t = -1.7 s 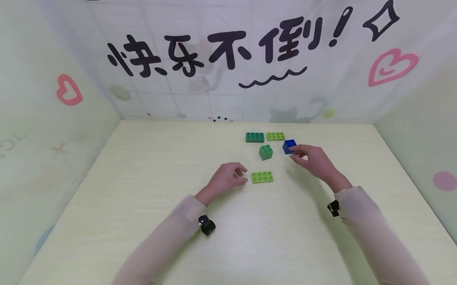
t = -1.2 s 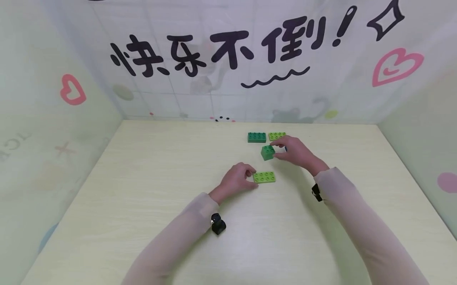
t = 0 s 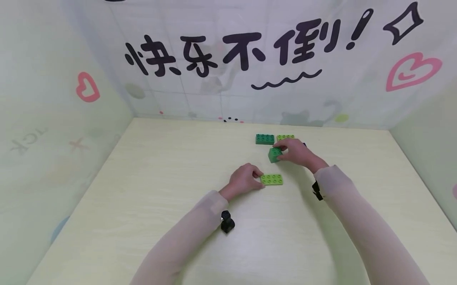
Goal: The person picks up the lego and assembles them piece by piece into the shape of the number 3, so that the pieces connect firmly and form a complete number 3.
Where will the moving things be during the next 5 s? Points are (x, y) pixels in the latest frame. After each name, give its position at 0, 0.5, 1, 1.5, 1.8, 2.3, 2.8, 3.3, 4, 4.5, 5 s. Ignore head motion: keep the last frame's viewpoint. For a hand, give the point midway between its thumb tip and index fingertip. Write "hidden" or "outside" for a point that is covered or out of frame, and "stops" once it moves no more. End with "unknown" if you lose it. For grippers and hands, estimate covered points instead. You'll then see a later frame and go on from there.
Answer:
small green square brick: (275, 155) (278, 158) (280, 163) (279, 170) (279, 173) stops
right hand: (269, 152) (273, 155) (275, 161) (274, 168) (274, 171) (273, 174) (273, 174) (272, 174) (271, 176) (270, 165) (268, 148)

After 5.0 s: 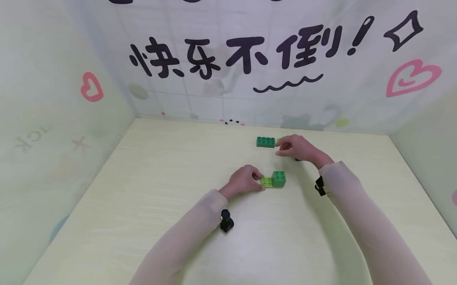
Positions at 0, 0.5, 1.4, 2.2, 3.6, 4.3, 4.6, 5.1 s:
right hand: (269, 150) (265, 140) (263, 141) (264, 141) (264, 141) (266, 140) (268, 142) (270, 146)

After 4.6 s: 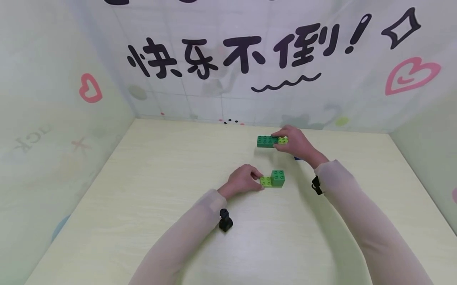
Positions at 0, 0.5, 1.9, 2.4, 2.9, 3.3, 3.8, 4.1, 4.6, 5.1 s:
long dark green brick: (267, 142) (269, 145) (274, 162) (274, 167) (273, 170) stops
right hand: (266, 141) (268, 145) (273, 163) (273, 167) (273, 171) stops

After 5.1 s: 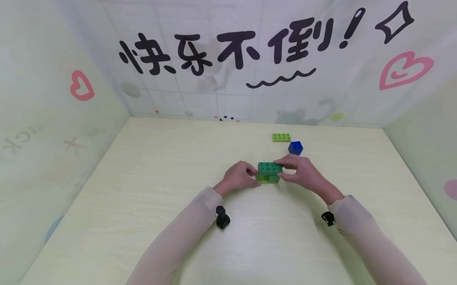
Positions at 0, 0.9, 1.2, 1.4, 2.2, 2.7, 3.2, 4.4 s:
right hand: (270, 170) (270, 170) (270, 170) (270, 170) (284, 156) (292, 142) (289, 144) (287, 145)

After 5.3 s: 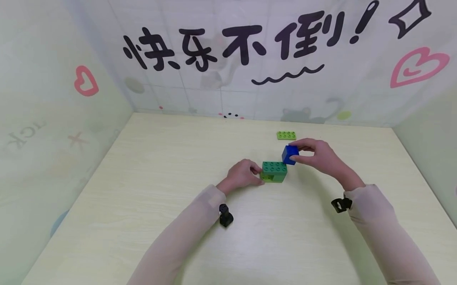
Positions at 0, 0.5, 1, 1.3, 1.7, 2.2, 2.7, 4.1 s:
blue square brick: (290, 154) (287, 158) (285, 161) stops
right hand: (284, 151) (280, 154) (279, 157) (278, 159) (278, 160) (277, 160) (276, 161) (278, 157)

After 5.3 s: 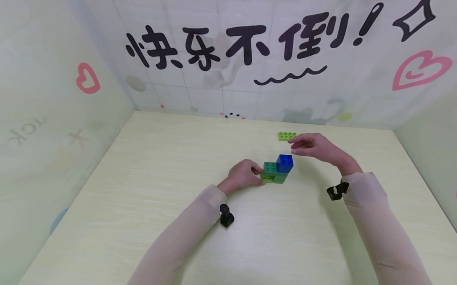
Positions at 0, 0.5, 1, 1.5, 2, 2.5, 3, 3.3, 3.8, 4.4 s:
right hand: (284, 147) (286, 144) (291, 138) (289, 137) (287, 136) (286, 136) (287, 136) stops

